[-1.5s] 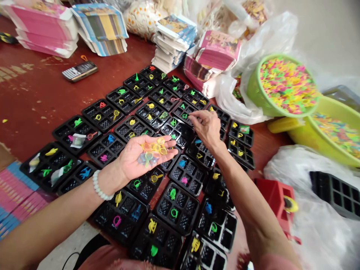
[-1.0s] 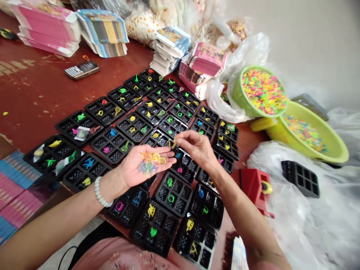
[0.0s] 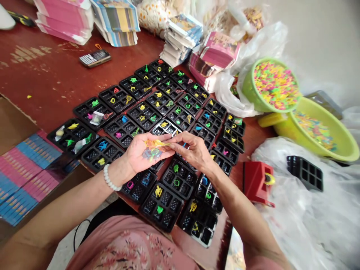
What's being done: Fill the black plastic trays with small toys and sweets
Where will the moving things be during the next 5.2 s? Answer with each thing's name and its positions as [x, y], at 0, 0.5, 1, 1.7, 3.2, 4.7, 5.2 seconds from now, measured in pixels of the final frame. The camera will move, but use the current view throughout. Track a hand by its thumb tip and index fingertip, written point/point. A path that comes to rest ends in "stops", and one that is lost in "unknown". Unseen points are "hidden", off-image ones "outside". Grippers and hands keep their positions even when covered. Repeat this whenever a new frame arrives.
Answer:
handful of translucent plastic toys: [152, 149] [129, 148] [139, 145] [178, 140] [172, 155] [177, 170] [179, 166]
left hand: [160, 138]/[171, 135] [139, 139]/[146, 131] [148, 138]/[156, 130] [183, 127]/[194, 128] [182, 148]/[192, 144] [184, 162]/[195, 159] [186, 160]/[196, 157]
right hand: [170, 143]/[168, 143] [186, 130]/[185, 129] [237, 116]/[237, 115] [202, 129]/[198, 126] [220, 136]/[219, 134] [182, 176]/[182, 172] [196, 165]/[192, 160]

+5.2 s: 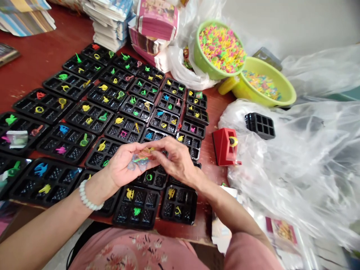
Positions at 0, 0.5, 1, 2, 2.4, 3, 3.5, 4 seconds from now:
handful of translucent plastic toys: [141, 158] [138, 156] [139, 155] [134, 154] [135, 159] [126, 153] [138, 159] [132, 168]
left hand: [148, 149]/[155, 143] [146, 145]/[154, 137] [140, 141]/[155, 137] [138, 137]/[148, 132] [141, 148]/[154, 135] [135, 146]/[140, 130] [143, 151]/[154, 137] [136, 156]/[151, 148]
right hand: [154, 151]/[149, 148] [181, 129]/[183, 125] [162, 140]/[160, 133] [141, 144]/[136, 135] [142, 151]/[148, 146] [164, 141]/[165, 141] [146, 155]/[147, 154] [164, 163]/[162, 164]

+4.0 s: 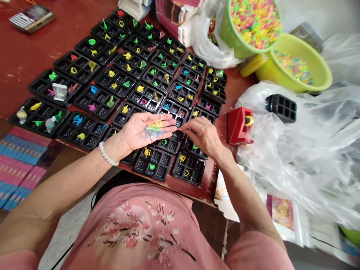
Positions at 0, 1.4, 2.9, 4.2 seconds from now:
handful of translucent plastic toys: [154, 130] [146, 137] [171, 156] [172, 137]
left hand: [160, 117]/[171, 115] [151, 120]/[166, 122] [180, 155]/[192, 141] [183, 131]/[190, 120]
right hand: [182, 129]/[180, 130] [165, 145]/[161, 140] [214, 142]/[213, 140] [215, 118]/[210, 117]

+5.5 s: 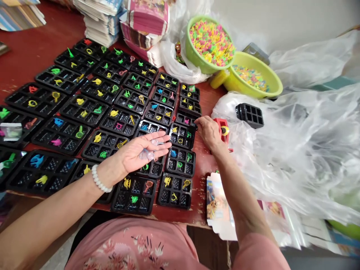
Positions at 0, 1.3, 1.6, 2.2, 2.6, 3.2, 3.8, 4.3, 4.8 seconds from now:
handful of translucent plastic toys: [147, 154] [147, 142] [150, 138] [147, 141] [139, 138] [130, 148] [131, 148] [131, 148] [138, 145]
small red toy: [174, 117] [174, 117] [174, 117] [174, 117] [174, 117] [174, 117] [174, 117] [174, 115] [183, 119]
left hand: [158, 150]/[164, 132] [156, 130]/[164, 122] [155, 119]/[168, 117] [159, 137]/[163, 122] [151, 131]/[155, 118] [142, 140]/[147, 126] [143, 141]/[148, 128] [143, 140]/[148, 128] [144, 130]/[152, 124]
right hand: [199, 122]/[193, 122] [188, 110]/[184, 108] [154, 140]/[150, 136] [204, 89]/[202, 88] [194, 102]/[192, 103] [192, 130]/[186, 131] [198, 119]/[191, 118] [176, 115]/[174, 114] [187, 117]/[186, 115]

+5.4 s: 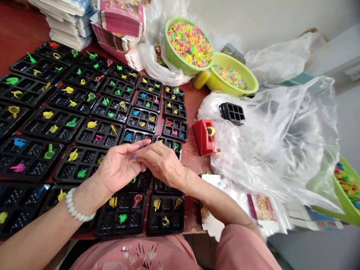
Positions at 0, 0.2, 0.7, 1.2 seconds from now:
left hand: [140, 148]/[149, 138] [143, 153]/[149, 137] [139, 149]/[144, 138] [136, 140]/[150, 138]
right hand: [141, 159]/[132, 156] [155, 148]/[148, 144] [186, 122]/[184, 121] [137, 162]/[129, 157]

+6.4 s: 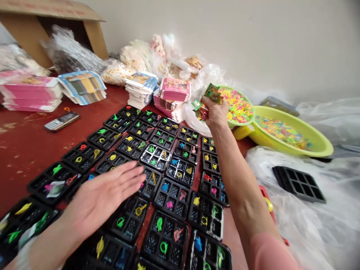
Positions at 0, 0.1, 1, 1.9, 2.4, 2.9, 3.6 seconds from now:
handful of green and gold sweet packets: [210, 97] [200, 99] [138, 208] [123, 176] [99, 167] [46, 171] outside
left hand: [123, 175]/[129, 162] [145, 143]/[151, 139] [128, 238]/[131, 199] [118, 167]/[113, 165] [89, 162]/[85, 164] [69, 164]/[62, 167] outside
right hand: [202, 95]/[206, 92] [188, 99]/[193, 94] [136, 202]/[140, 186] unknown

